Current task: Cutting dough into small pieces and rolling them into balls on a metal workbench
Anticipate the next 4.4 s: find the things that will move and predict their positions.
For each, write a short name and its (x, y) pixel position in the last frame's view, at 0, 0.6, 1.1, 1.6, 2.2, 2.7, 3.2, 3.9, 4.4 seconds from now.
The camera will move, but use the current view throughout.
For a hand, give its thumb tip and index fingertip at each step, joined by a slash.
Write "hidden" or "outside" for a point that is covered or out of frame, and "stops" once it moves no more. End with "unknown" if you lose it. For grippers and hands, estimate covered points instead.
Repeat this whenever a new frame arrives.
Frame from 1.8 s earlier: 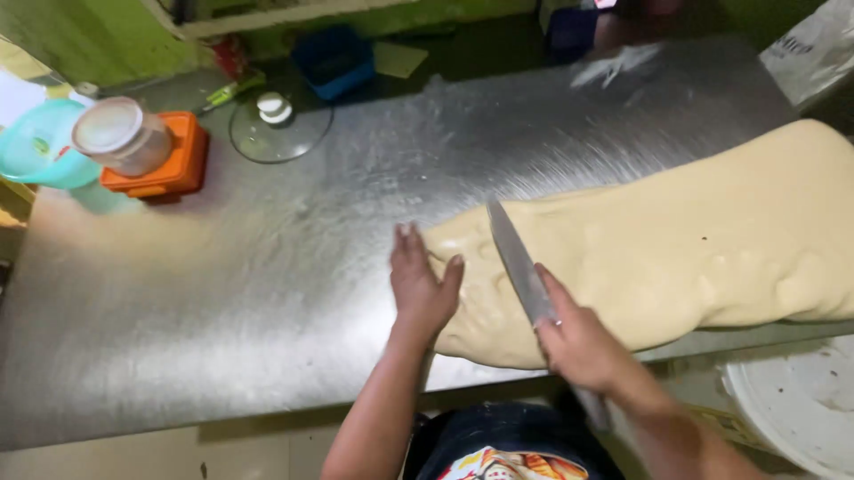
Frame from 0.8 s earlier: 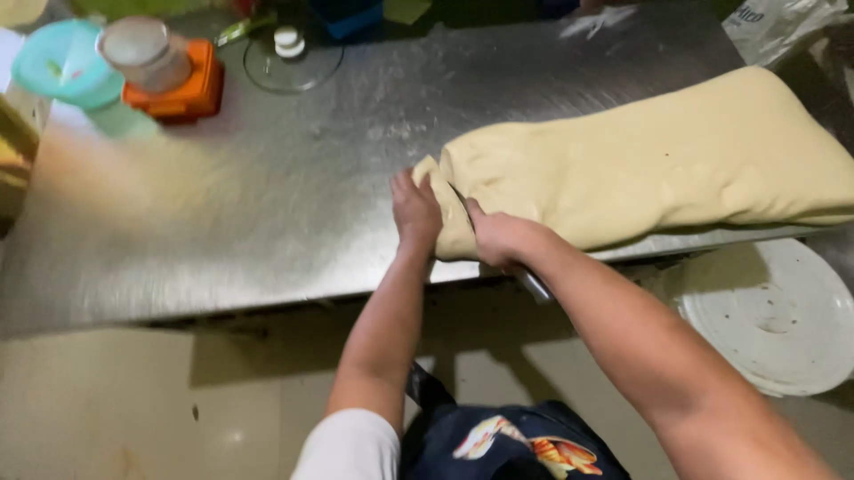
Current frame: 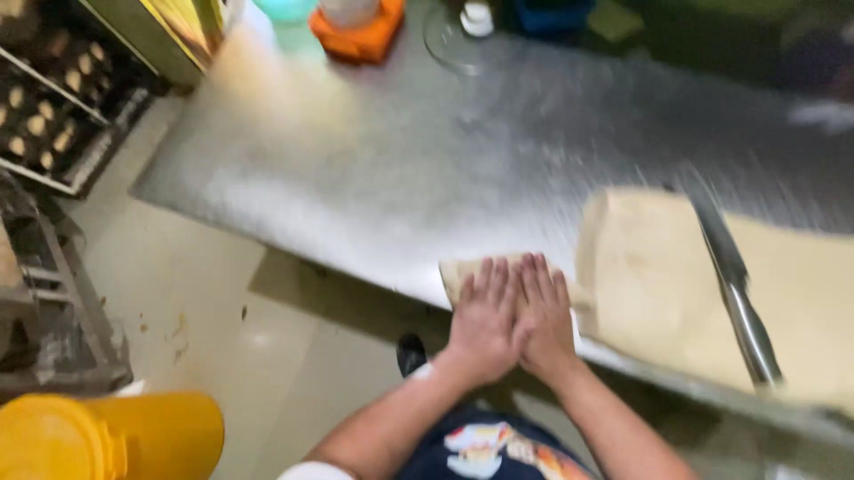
dough strip: (507, 283) (499, 246) (492, 219) (472, 265) (475, 267) (454, 272) (453, 262) (480, 281) (439, 275)
small dough ball: hidden hidden hidden hidden hidden hidden hidden (538, 175) (524, 140)
left hand: (532, 322)/(517, 270) (510, 259)/(516, 214) (537, 208)/(517, 165) (462, 276)/(465, 256) (516, 238)/(537, 254) (468, 214)/(513, 226) (510, 197)/(545, 231) (566, 303)/(563, 310) (497, 287)/(493, 274)
right hand: (506, 319)/(517, 268) (535, 255)/(543, 239) (524, 181)/(564, 158) (510, 329)/(527, 300) (541, 257)/(568, 241) (476, 244)/(488, 222) (479, 268)/(507, 223) (502, 198)/(521, 172) (469, 193)/(490, 188)

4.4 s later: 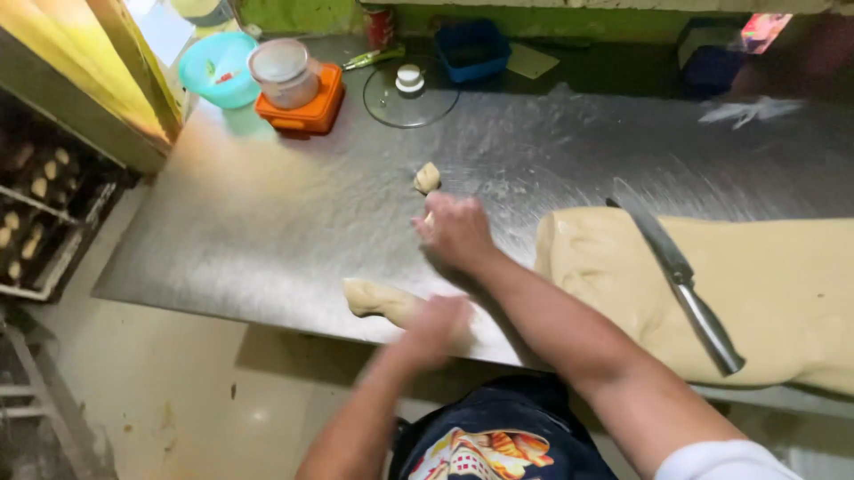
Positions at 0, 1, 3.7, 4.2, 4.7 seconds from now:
dough strip: (400, 307) (428, 295) (451, 320) (454, 278) (445, 320)
small dough ball: (430, 220) (408, 202) stops
small dough ball: hidden hidden hidden (444, 262) (443, 216)
left hand: (459, 306)/(453, 295) (399, 248)/(426, 248) (495, 263)/(502, 270) (434, 254)/(452, 226) (454, 303)/(448, 313)
right hand: (413, 221)/(433, 213) (410, 250)/(424, 247) unknown

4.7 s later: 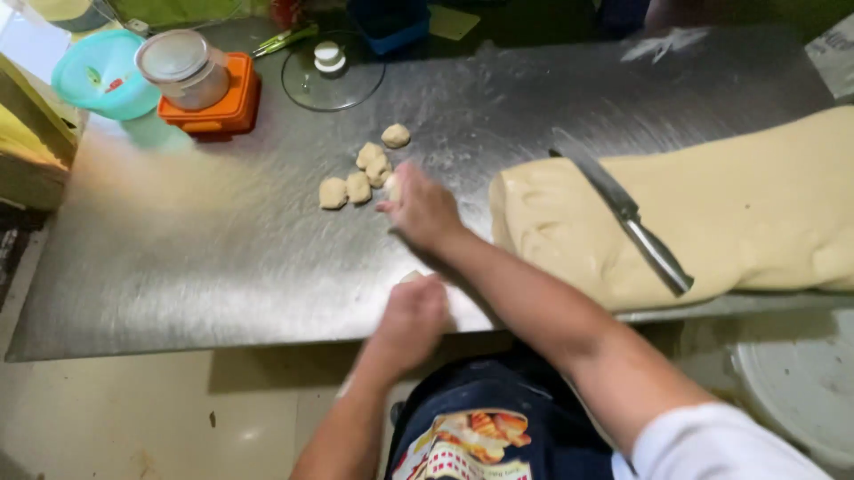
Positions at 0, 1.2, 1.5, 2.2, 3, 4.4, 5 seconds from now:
dough strip: (416, 293) (402, 276) (391, 339) (491, 323) (481, 348) (377, 270) (346, 272)
small dough ball: (394, 188) (399, 152) stops
small dough ball: hidden (365, 257) (365, 192) (334, 136) stops
small dough ball: hidden hidden hidden (380, 181) (341, 105) stops
small dough ball: hidden hidden hidden hidden (380, 192) (354, 120) (354, 120)
left hand: (422, 274)/(418, 285) (348, 234)/(388, 223) (414, 300)/(409, 311) (470, 289)/(462, 301) (454, 316)/(450, 323) (356, 258)/(380, 246) (365, 278)/(369, 253)
right hand: (377, 206)/(392, 177) (369, 258)/(370, 230) (339, 217)/(360, 187) (366, 196)/(382, 161) (362, 214)/(382, 199) (357, 266)/(360, 246) (409, 237)/(421, 206)

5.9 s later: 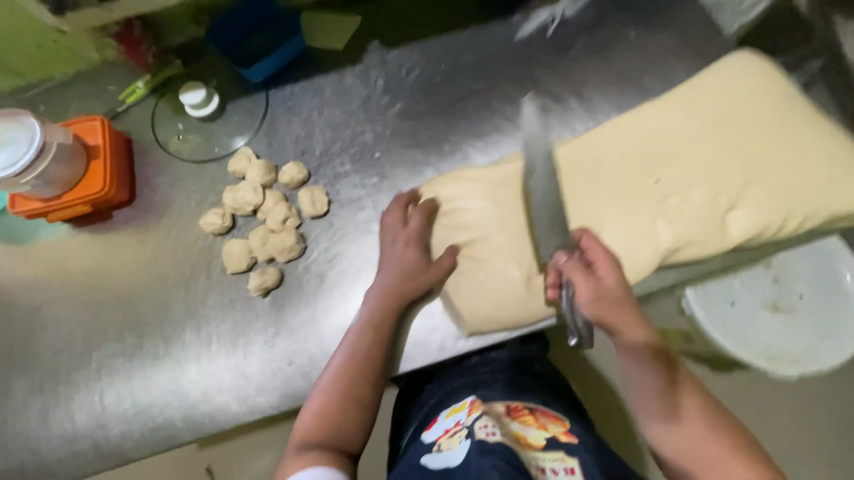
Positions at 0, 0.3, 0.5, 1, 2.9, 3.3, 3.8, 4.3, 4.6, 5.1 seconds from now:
steel kitchen knife: (555, 240) (523, 242) (506, 261) (504, 292) hidden (499, 284) (444, 221) (529, 359) (602, 350) (550, 170)
dough strip: hidden hidden hidden hidden hidden hidden (442, 274) (410, 286) (378, 314) (381, 336)
left hand: (455, 252)/(436, 210) (463, 238)/(455, 216) (463, 199)/(466, 182) (459, 191)/(457, 189) (568, 281)/(547, 222) (445, 267)/(425, 215) (437, 240)/(422, 222) (357, 294)/(330, 293) (322, 361)/(287, 364) (375, 346)/(360, 315)
right hand: (559, 254)/(554, 253) (527, 263)/(523, 259) (509, 278)/(506, 269) (515, 312)/(508, 282) unknown

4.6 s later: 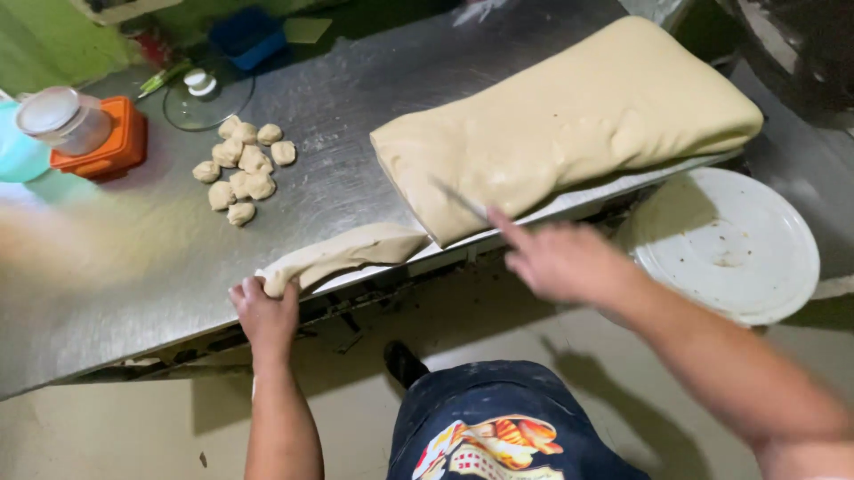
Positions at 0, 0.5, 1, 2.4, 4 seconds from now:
steel kitchen knife: (500, 227) (469, 97) stops
dough strip: (344, 251) (334, 250) (317, 233) hidden (313, 237)
left hand: (292, 282)/(262, 283) (331, 257)/(320, 233) (311, 241)/(305, 213) (427, 175)/(398, 146) (444, 355)/(424, 342)
right hand: (514, 256)/(490, 208) (332, 256)/(338, 218) (340, 222)/(346, 196) (593, 94)/(610, 47) (648, 105)/(689, 81)

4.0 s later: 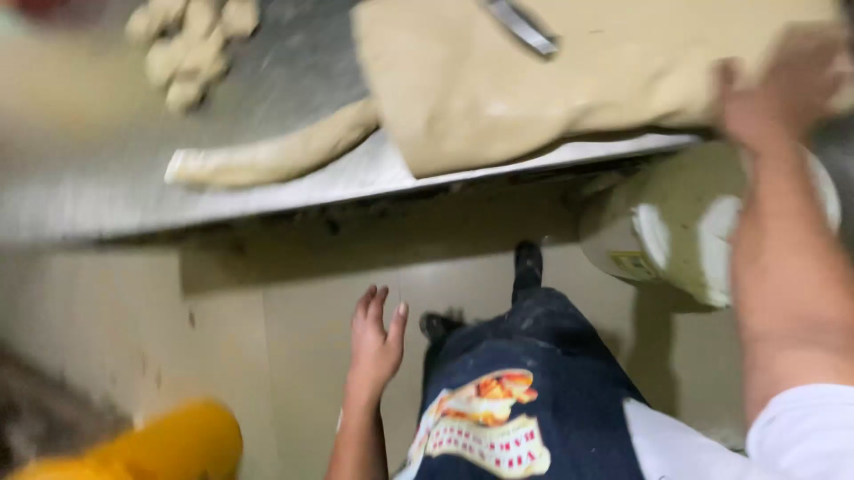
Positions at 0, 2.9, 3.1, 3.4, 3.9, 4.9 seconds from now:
steel kitchen knife: (507, 13) (507, 13) (507, 13) (507, 13) (408, 12) outside
large dough slab: (600, 60) (600, 60) (600, 60) (600, 60) (626, 59) (601, 84)
left hand: (403, 310)/(388, 290) (743, 309)/(756, 284) (725, 253)/(737, 215) (582, 74)/(590, 45) (413, 33)/(411, 33) outside

